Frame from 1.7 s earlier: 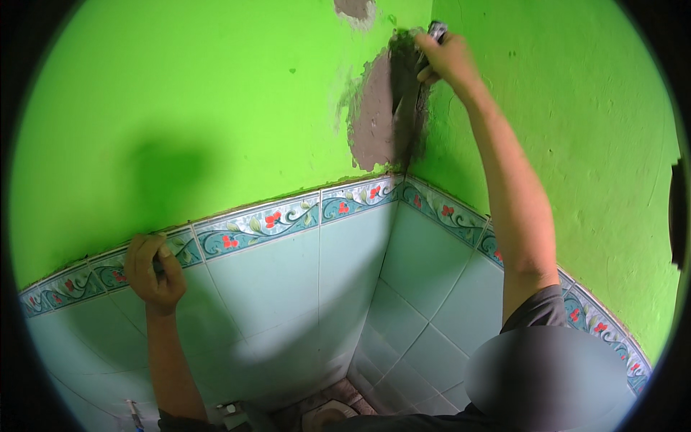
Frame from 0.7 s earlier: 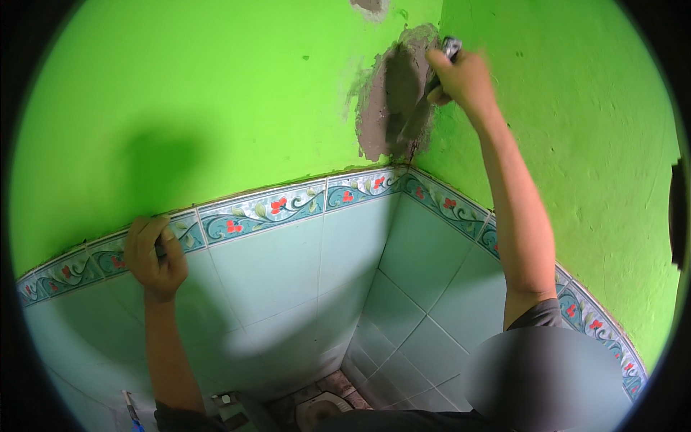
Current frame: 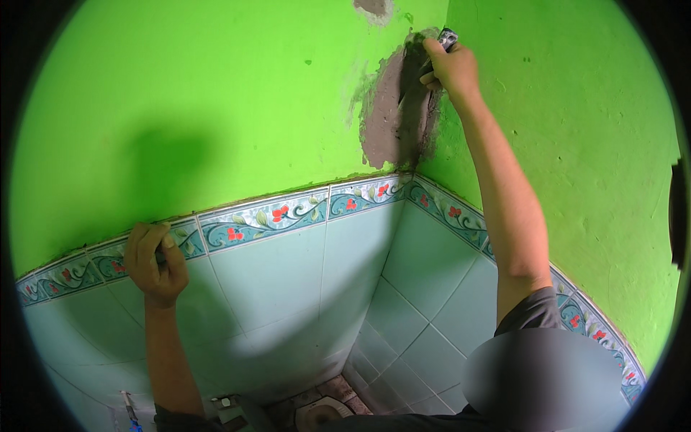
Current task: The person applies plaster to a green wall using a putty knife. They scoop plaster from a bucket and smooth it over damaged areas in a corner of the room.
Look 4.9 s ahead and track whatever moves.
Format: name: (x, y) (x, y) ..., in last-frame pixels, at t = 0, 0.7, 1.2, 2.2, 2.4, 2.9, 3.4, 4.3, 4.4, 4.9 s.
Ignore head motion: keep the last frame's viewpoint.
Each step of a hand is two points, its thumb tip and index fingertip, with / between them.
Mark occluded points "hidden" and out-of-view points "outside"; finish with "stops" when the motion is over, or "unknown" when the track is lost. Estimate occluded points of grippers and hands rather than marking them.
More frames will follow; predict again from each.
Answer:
putty knife with patterned handle: (429, 71) (432, 35) (437, 12) (436, 62) (439, 54) (448, 37) (441, 74) (441, 53) (447, 45) (433, 74)
right hand: (425, 41)/(429, 59) (425, 9)/(433, 25) outside/(445, 5) (433, 35)/(439, 50) (436, 26)/(442, 43) (449, 7)/(451, 27) (443, 39)/(448, 59) (452, 27)/(453, 43) (456, 20)/(459, 37) (442, 41)/(445, 58)

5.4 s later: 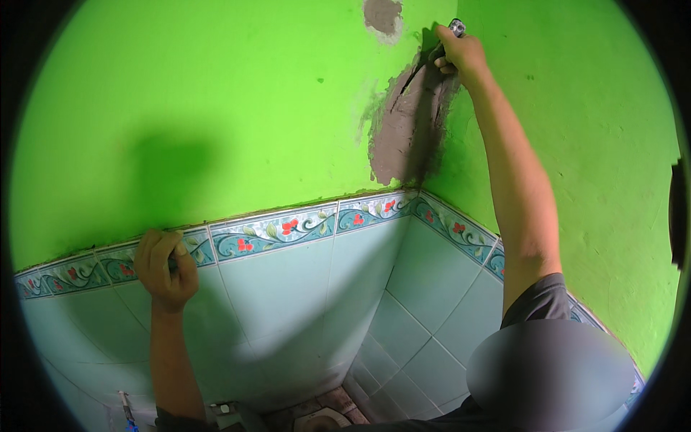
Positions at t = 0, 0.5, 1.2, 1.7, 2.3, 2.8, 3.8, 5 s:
putty knife with patterned handle: (434, 54) (438, 39) (439, 106) (443, 63) (459, 79) (450, 73) (453, 82) (429, 94)
right hand: (436, 28)/(441, 47) (436, 16)/(440, 35) (444, 69)/(450, 88) (444, 36)/(447, 56) (464, 44)/(469, 66) (451, 45)/(457, 62) (454, 46)/(462, 66) (421, 58)/(430, 77)

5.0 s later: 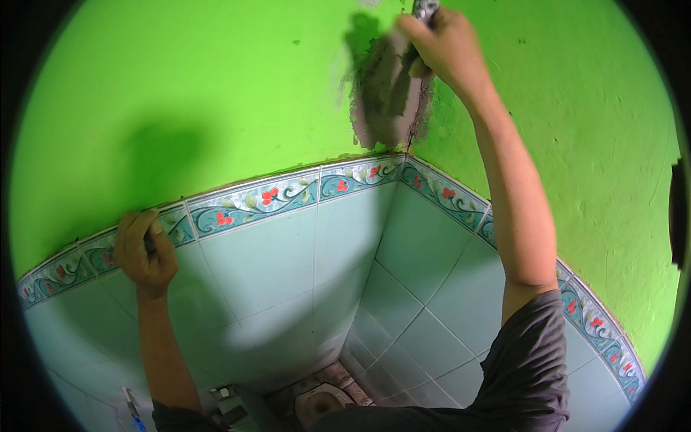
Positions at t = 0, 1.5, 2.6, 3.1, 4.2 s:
putty knife with patterned handle: (416, 54) (406, 58) (440, 11) (421, 65) (425, 108)
right hand: (407, 18)/(416, 37) (390, 31)/(408, 45) outside/(457, 4) (429, 29)/(433, 49) (415, 93)/(426, 95)

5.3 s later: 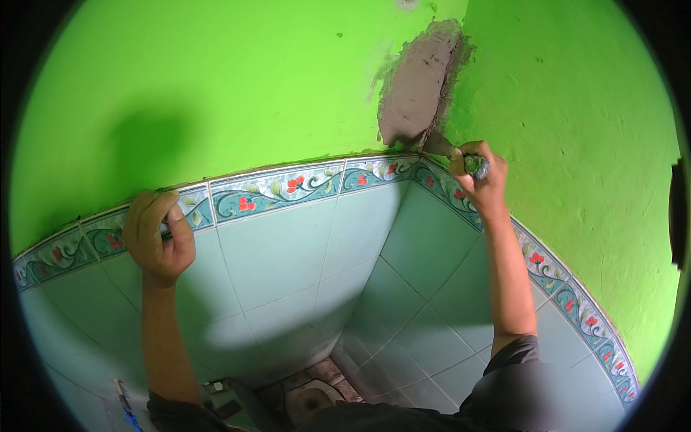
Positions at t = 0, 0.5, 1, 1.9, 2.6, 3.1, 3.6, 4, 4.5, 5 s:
putty knife with patterned handle: (453, 153) (447, 157) (456, 145) (471, 108) (455, 132) (444, 166) (443, 167) (430, 170) (411, 157) (423, 106)
right hand: (451, 153)/(462, 153) (443, 167)/(451, 159) (451, 167)/(458, 151) (472, 122)/(479, 112) (455, 152)/(461, 144) (442, 182)/(449, 173) (440, 182)/(447, 175) (426, 178)/(435, 175) (407, 158)/(418, 162) (426, 87)/(435, 105)

